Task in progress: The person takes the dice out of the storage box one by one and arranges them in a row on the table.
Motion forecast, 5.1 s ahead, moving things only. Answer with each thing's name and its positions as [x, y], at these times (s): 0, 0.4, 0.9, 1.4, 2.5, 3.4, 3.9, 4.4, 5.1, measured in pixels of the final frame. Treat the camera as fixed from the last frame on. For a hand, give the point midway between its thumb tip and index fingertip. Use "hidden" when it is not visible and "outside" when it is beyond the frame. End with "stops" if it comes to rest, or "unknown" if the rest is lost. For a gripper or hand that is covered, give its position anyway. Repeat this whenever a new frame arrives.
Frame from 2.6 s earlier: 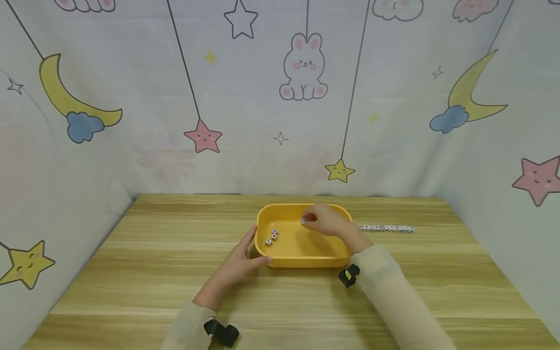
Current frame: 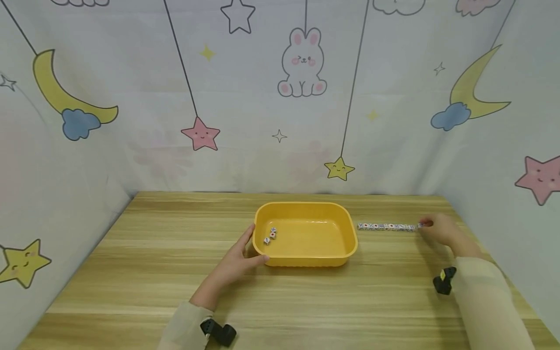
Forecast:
right hand: [412, 225] [411, 228] [409, 227] [409, 215] [340, 206] [288, 220] [275, 231] [272, 236] [268, 238]

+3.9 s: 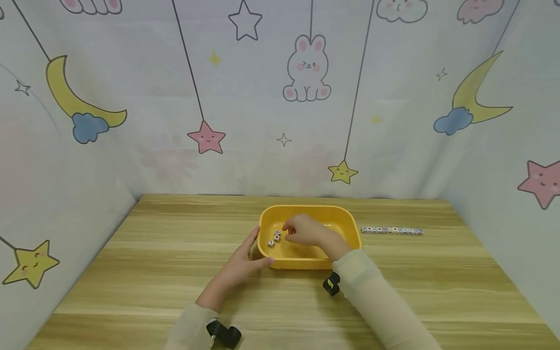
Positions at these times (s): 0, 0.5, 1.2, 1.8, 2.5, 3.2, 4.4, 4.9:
small white die: [277, 238] [277, 238] [276, 237] [284, 233] [320, 219] [383, 215] [427, 229] [425, 232]
right hand: [280, 234] [277, 238] [273, 240] [279, 234] [314, 220] [373, 214] [420, 227] [419, 231]

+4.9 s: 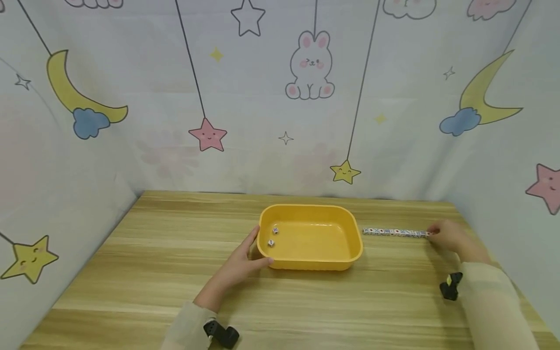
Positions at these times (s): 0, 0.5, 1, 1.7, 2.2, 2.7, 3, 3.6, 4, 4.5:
small white die: [271, 243] [271, 243] [271, 243] [271, 243] [271, 243] [271, 243] [271, 243] [272, 241] [272, 242] [287, 234]
right hand: [422, 233] [423, 231] [402, 205] [324, 212] [292, 222] [274, 234] [269, 237] [267, 243] [266, 243] [281, 234]

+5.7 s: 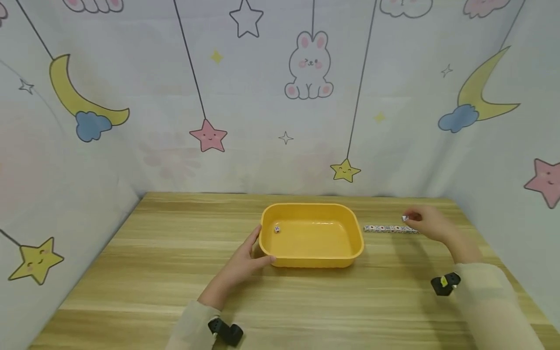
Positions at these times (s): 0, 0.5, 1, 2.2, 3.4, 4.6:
small white die: [405, 219] [435, 229] stops
right hand: [395, 218] [426, 228] [428, 231] [423, 220] [312, 206] [272, 227]

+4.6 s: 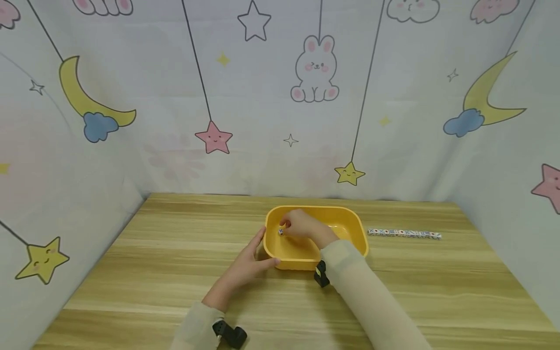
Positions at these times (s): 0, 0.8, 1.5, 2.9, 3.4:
small white die: [281, 231] [283, 231] [304, 217] [428, 222] [448, 231]
right hand: [276, 229] [276, 232] [298, 218] [417, 221] [438, 230]

